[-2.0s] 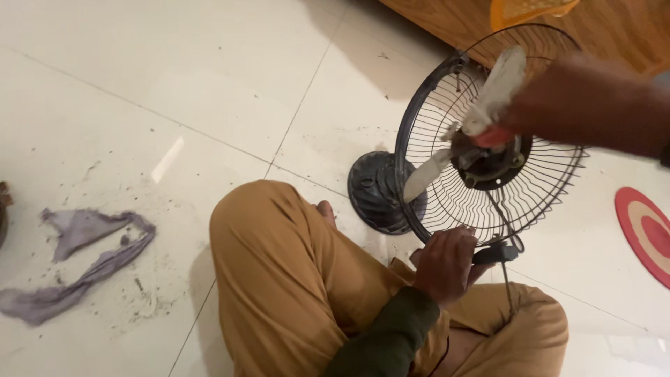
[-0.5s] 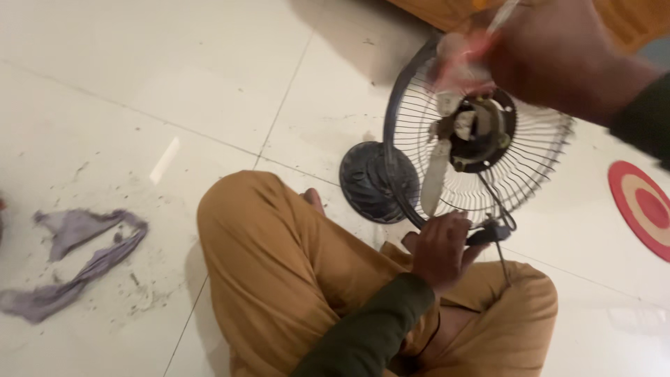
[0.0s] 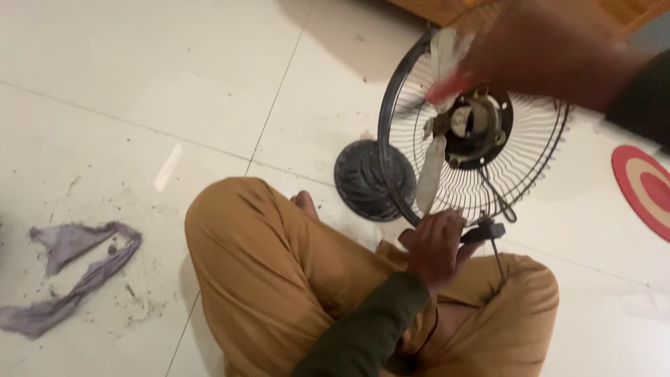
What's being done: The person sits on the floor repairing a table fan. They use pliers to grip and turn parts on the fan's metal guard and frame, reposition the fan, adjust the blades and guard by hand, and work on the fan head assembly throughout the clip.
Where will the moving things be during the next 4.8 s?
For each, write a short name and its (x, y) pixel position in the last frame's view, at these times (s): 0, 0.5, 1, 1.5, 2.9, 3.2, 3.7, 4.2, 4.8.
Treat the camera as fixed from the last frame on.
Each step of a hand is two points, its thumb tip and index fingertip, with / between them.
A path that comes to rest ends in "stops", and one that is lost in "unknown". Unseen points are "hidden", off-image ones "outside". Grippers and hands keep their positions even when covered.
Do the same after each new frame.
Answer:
black table fan with wire guard: (463, 134) (457, 127) (426, 88) (413, 101) (432, 117) (435, 113) (440, 111) (436, 114) (434, 114)
red-handled pliers: (440, 94) (443, 175) (444, 210) (440, 214) (454, 218) stops
long metal pivot bolt: hidden hidden hidden (518, 72) (560, 107) (561, 109) (564, 110) (560, 113) (556, 113)
left hand: (480, 241)/(463, 220) (463, 229)/(448, 205) (355, 143)/(351, 133) (298, 114)/(324, 117) (304, 81)/(336, 91) (305, 85)/(339, 83) (304, 87)/(338, 84) (339, 117)/(311, 104) (358, 153)/(356, 157)

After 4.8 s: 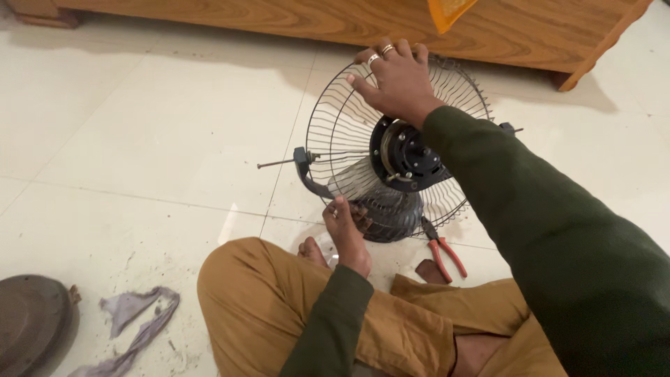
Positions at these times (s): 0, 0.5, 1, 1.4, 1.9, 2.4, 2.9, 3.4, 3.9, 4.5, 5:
red-handled pliers: (440, 248) (440, 248) (451, 240) (513, 247) (478, 241) (539, 279) (549, 281) (479, 213) (440, 208) (443, 238) (408, 207)
long metal pivot bolt: (516, 130) (492, 137) (493, 136) (492, 136) (492, 135) (490, 135) (490, 135) (487, 134) (485, 132) (495, 136) (493, 141)
left hand: (338, 201)/(344, 203) (334, 197)/(342, 211) (333, 198)/(338, 203) (334, 194)/(329, 188) (342, 195)/(332, 191) (341, 197)/(333, 190) (341, 197)/(336, 192) (340, 199)/(336, 188) (338, 200)/(338, 199) (338, 200)/(355, 203) (330, 202)/(365, 200)
right hand: (348, 83)/(359, 61) (459, 247)/(473, 230) (445, 236)/(455, 240) (485, 243)/(485, 232) (428, 228)/(428, 220) (468, 269)/(485, 243) (472, 280)/(483, 247) (437, 231)/(435, 220) (414, 226)/(412, 227) (428, 258)/(425, 259) (409, 228)/(400, 216)

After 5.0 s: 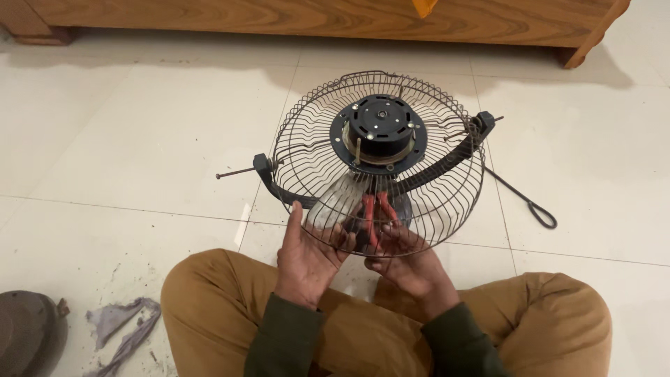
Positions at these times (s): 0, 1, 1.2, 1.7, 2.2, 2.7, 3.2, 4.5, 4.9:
black table fan with wire guard: (379, 152) (380, 152) (381, 154) (379, 155) (386, 148) (390, 161) (391, 162) (400, 188) (397, 182)
red-handled pliers: (377, 207) (380, 207) (385, 217) (392, 204) (387, 207) (384, 214) (393, 220) (426, 296) (540, 306)
long metal pivot bolt: (474, 128) (477, 130) (480, 131) (479, 129) (485, 128) (492, 154) (494, 156) (482, 162) (483, 164)
left hand: (295, 205)/(337, 201) (300, 205)/(335, 215) (300, 205)/(344, 206) (300, 207)/(338, 215) (299, 207)/(345, 208) (299, 213)/(327, 215) (298, 220)/(318, 221) (331, 202)/(344, 193) (344, 209)/(384, 191)
right hand: (391, 228)/(382, 216) (396, 233)/(380, 212) (395, 227)/(386, 211) (403, 226)/(393, 197) (393, 233)/(380, 213) (399, 240)/(383, 209) (402, 240)/(392, 210) (426, 324)/(418, 305) (498, 324)/(531, 292)

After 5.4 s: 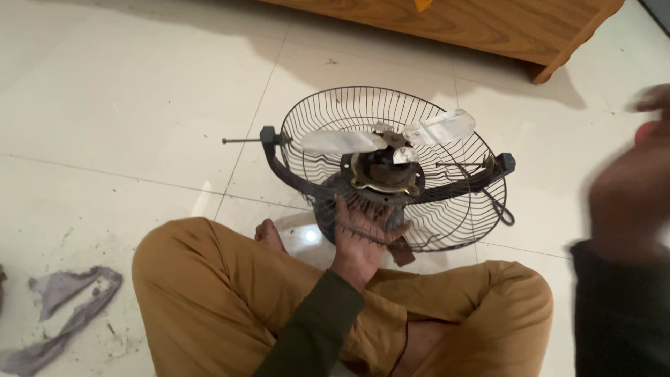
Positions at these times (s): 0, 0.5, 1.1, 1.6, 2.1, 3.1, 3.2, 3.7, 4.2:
black table fan with wire guard: (384, 176) (383, 176) (381, 179) (382, 182) (383, 180) (384, 158) stops
red-handled pliers: (649, 134) (605, 84) (432, 164) (432, 163) (575, 166) (573, 108) (572, 103) (352, 259) (346, 266)
long metal pivot bolt: (464, 164) (460, 167) hidden hidden hidden hidden hidden (432, 246) (432, 246)
left hand: (336, 197)/(373, 182) (334, 203)/(361, 184) (340, 208)/(358, 188) (360, 215)/(351, 193) (332, 197)/(343, 181) (310, 82)/(299, 110) (307, 84)/(296, 112) (308, 80)/(298, 112) (302, 85)/(294, 110)
right hand: (619, 137)/(613, 106) (571, 104)/(548, 89) (445, 157)/(456, 148) (464, 180)/(470, 165) (511, 169)/(618, 150) unknown

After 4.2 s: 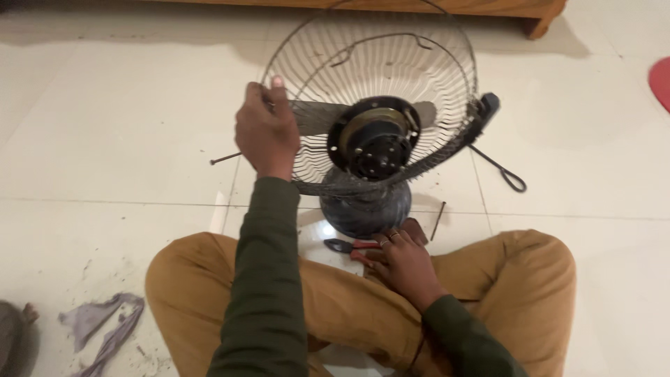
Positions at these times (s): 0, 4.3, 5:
black table fan with wire guard: (372, 134) (366, 139) (365, 121)
long metal pivot bolt: (438, 221) hidden (487, 113)
left hand: (277, 77)/(275, 103) (269, 87)/(278, 86) (277, 72)/(273, 77)
right hand: (374, 260)/(378, 240) (439, 138)/(433, 151) (563, 118)/(555, 120)

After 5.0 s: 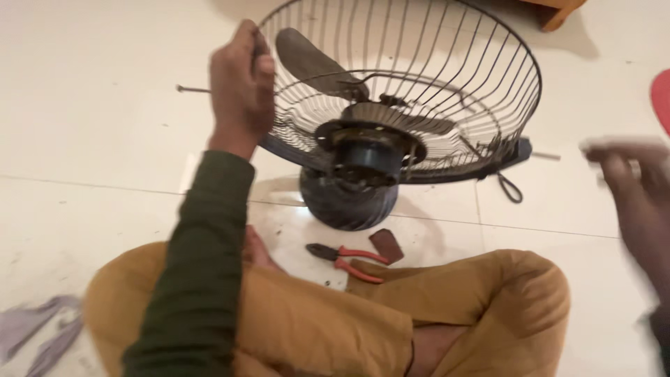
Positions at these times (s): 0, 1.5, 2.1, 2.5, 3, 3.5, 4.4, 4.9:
long metal pivot bolt: (542, 156) (552, 142) (548, 143) (548, 147) (549, 146) (550, 142) (554, 129) (545, 107)
left hand: (270, 59)/(262, 58) (279, 45)/(262, 47) (315, 78)/(267, 63) (318, 74)/(267, 83) (310, 77)/(274, 84) (302, 68)/(270, 77) (276, 104)/(255, 43) (251, 109)/(222, 63)
right hand: (604, 154)/(591, 152) (438, 119)/(519, 66) (438, 95)/(509, 44) (434, 88)/(497, 33) (434, 92)/(501, 44) (432, 97)/(504, 47) (305, 71)/outside (300, 71)/outside

